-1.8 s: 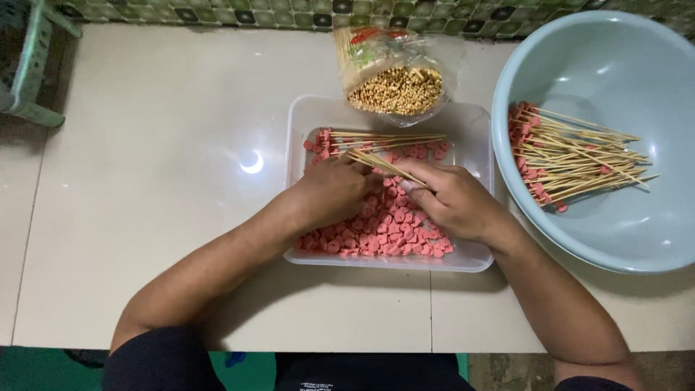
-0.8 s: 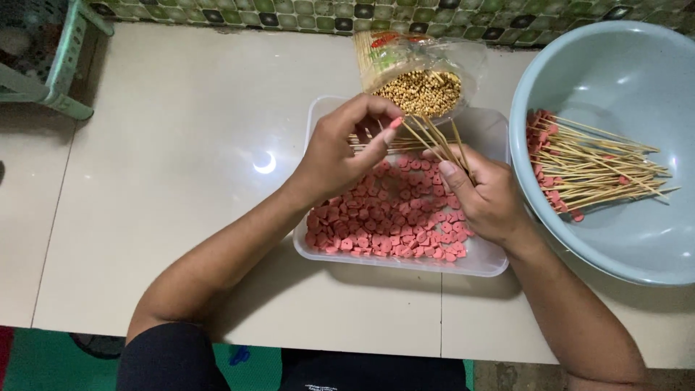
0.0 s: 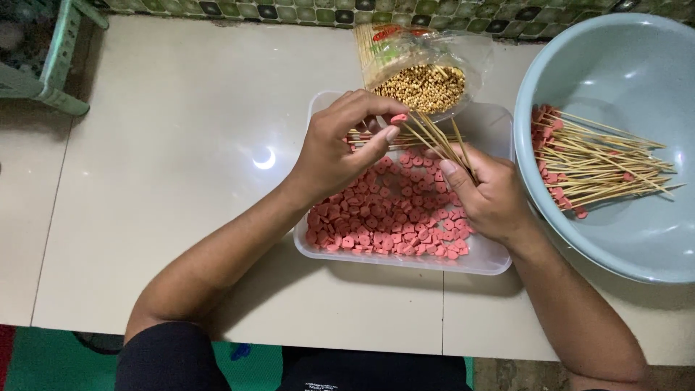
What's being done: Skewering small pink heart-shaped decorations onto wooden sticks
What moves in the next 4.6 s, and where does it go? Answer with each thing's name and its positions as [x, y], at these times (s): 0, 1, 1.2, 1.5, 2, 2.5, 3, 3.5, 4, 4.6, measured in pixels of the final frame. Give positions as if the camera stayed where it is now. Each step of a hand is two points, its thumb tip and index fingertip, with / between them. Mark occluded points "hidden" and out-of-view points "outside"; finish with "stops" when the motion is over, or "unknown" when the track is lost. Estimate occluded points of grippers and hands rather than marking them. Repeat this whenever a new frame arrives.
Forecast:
bunch of wooden skewers: [446, 146] [443, 148] [446, 144] [434, 151] [475, 165] [434, 153] [410, 135] [408, 131] [411, 136] [414, 171]
wooden skewer: hidden hidden [426, 148] [422, 159] [431, 166] [408, 148] [383, 139] [383, 141] hidden hidden
left hand: [398, 127]/[406, 109] [393, 127]/[396, 104] [407, 153]/[416, 150] [404, 143]/[402, 150] [398, 139]/[393, 147] [392, 138]/[384, 144] [368, 131]/[362, 126] [352, 132]/[356, 135] [363, 134]/[359, 126] [360, 177]/[367, 160]
right hand: [442, 156]/[426, 149] [450, 159]/[431, 150] [448, 160]/[430, 148] [440, 162]/[427, 161] [488, 175]/[481, 165] [454, 170]/[448, 156] [431, 154]/[430, 153] [424, 147]/[433, 153] [429, 157]/[427, 144] [433, 189]/[424, 176]

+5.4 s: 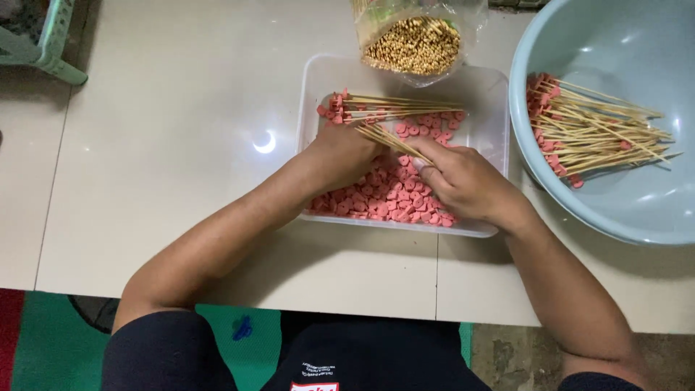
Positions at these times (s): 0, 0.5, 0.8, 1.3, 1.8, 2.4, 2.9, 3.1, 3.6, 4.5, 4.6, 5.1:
bunch of wooden skewers: [400, 144] [415, 135] [421, 132] [419, 119] [436, 111] [435, 114] [438, 115] [436, 115] [435, 118] [444, 115] [442, 108] [412, 104]
wooden skewer: hidden hidden hidden hidden hidden hidden hidden hidden [421, 120] [410, 104] [405, 101] [384, 102]
left hand: [366, 167]/[374, 149] [370, 169]/[383, 149] [378, 163]/[386, 142] [390, 140]/[397, 117] [394, 109]/[389, 92] [383, 91]/[377, 77] [383, 81]/[384, 76] [385, 90]/[386, 81] [407, 109]/[399, 110] [392, 93]/[378, 99] [386, 100]/[373, 97] [364, 86]/[357, 89]
right hand: [421, 163]/[397, 149] [431, 155]/[407, 137] [430, 152]/[408, 136] [433, 142]/[415, 130] [444, 133]/[430, 114] [444, 134]/[436, 120] [444, 135]/[437, 121] [442, 137]/[434, 123] [445, 135]/[435, 124] [479, 128]/[466, 116] [461, 118]/[463, 111] [439, 119]/[443, 123]

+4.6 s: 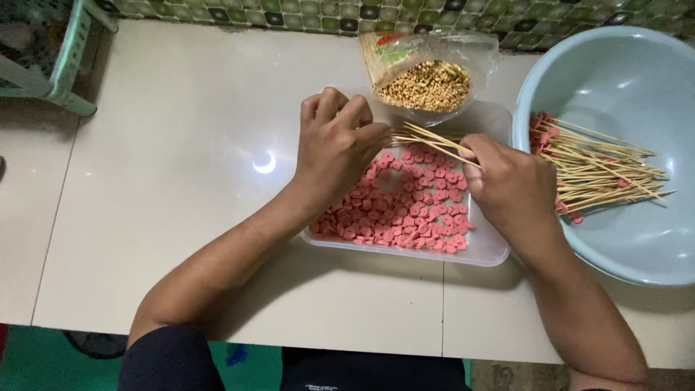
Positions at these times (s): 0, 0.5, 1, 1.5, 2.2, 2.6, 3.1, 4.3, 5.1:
bunch of wooden skewers: [445, 146] [414, 138] [413, 139] [410, 160] [433, 159] [452, 139] [456, 139] [443, 149] [461, 138]
wooden skewer: [410, 139] [387, 136] [388, 136] hidden hidden hidden hidden hidden hidden
wooden skewer: hidden hidden hidden hidden [412, 162] [430, 133] [432, 135] [426, 151] [431, 163]
left hand: [392, 137]/[380, 134] [368, 121]/[362, 124] [363, 124]/[364, 125] [367, 159]/[364, 150] [389, 201]/[399, 175] [391, 201]/[396, 182] [414, 181]/[420, 173] [405, 136]/[415, 114] [396, 135]/[387, 155]
right hand: [464, 155]/[466, 149] [441, 154]/[444, 157] [436, 153]/[440, 159] [430, 171]/[418, 159] [440, 172]/[420, 174] [452, 154]/[436, 158] [453, 156]/[438, 153] [446, 162]/[432, 157] [463, 152]/[446, 148]

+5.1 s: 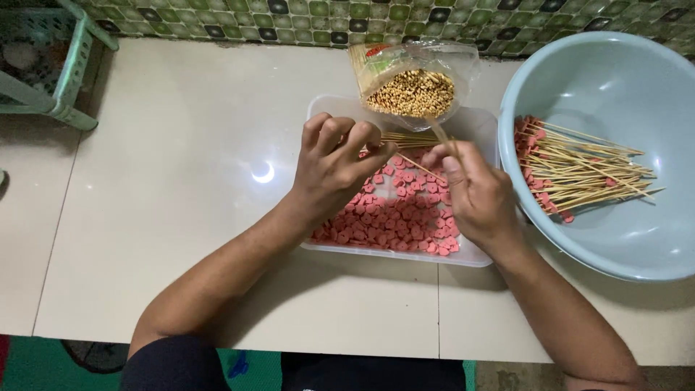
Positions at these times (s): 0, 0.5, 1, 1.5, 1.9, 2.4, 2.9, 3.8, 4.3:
bunch of wooden skewers: [446, 141] [433, 181] [424, 171] [399, 148] [398, 149] [404, 167] [440, 152] [442, 147] [437, 154]
wooden skewer: [418, 166] [407, 162] [401, 161] [384, 140] [386, 144] hidden hidden hidden hidden
left hand: [384, 140]/[376, 160] [384, 146]/[382, 146] [378, 136]/[375, 141] [358, 129]/[356, 133] [355, 130]/[359, 132] [358, 153]/[367, 136] [378, 158]/[378, 166] [389, 180]/[396, 171] [394, 131]/[399, 117]
right hand: [449, 155]/[432, 151] [438, 194]/[446, 172] [439, 178]/[440, 173] [426, 163]/[430, 161] [423, 165]/[427, 162] [432, 182]/[427, 179] [440, 166]/[425, 170] [435, 160]/[422, 158] [434, 165]/[419, 160]

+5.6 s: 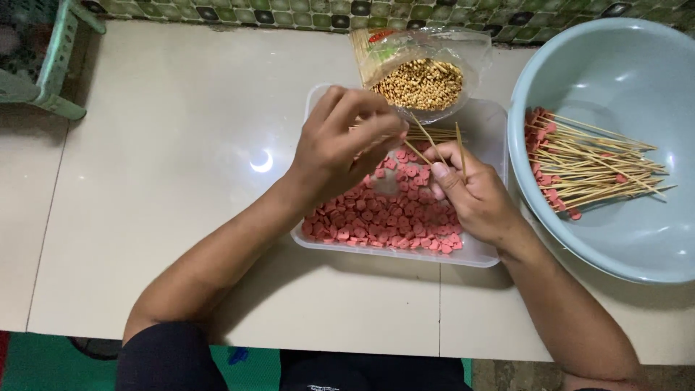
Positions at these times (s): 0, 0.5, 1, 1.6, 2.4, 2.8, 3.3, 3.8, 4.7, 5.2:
bunch of wooden skewers: [437, 149] [447, 160] [432, 172] [406, 131] [396, 146] [418, 150] [418, 158] [420, 161] [421, 168] [422, 168]
wooden skewer: [420, 155] [423, 167] [416, 160] [386, 129] hidden hidden hidden hidden hidden hidden
left hand: [403, 137]/[402, 128] [400, 140]/[389, 154] [392, 125]/[394, 132] [370, 117]/[366, 113] [352, 138]/[357, 124] [372, 174]/[378, 165] [379, 174]/[378, 165] [367, 181]/[373, 174] [364, 187]/[372, 176] [370, 186]/[378, 170]
right hand: [437, 164]/[418, 158] [452, 161]/[429, 156] [445, 170]/[445, 165] [436, 148]/[433, 158] [414, 151]/[402, 141] [420, 168]/[412, 184] [424, 179]/[408, 188] [426, 173]/[415, 182] [425, 179]/[411, 185] [428, 179]/[410, 180]

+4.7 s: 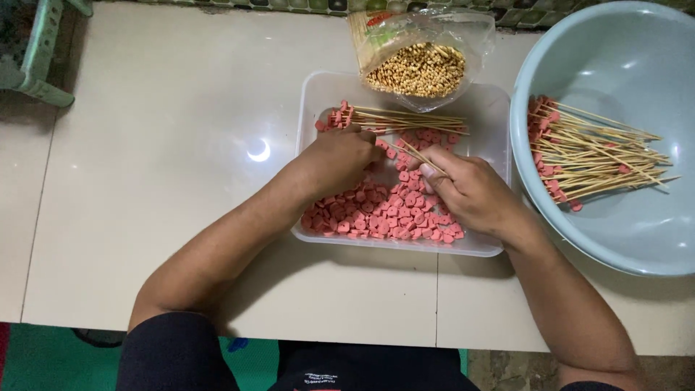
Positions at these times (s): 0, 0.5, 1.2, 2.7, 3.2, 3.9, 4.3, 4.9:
bunch of wooden skewers: [421, 157] [422, 158] [440, 141] [434, 141] [484, 230] [433, 140] [403, 122] [399, 123]
wooden skewer: hidden hidden [420, 133] [423, 147] [424, 143] [419, 122] [395, 113] [379, 121]
pink heart decoration: hidden hidden [401, 108] [398, 123] hidden hidden hidden hidden
left hand: [362, 177]/[371, 165] [369, 176]/[377, 159] [399, 113]/[399, 98] [399, 123]/[409, 123] [382, 104]/[393, 115] [390, 101]/[380, 113] [368, 106]/[365, 108] [350, 105]/[349, 109]
right hand: [425, 169]/[410, 175] [427, 169]/[410, 170] [438, 156]/[418, 154] [434, 163]/[423, 145] [489, 165]/[473, 163] [449, 133]/[451, 137] [433, 131]/[434, 135] [419, 145]/[426, 142]

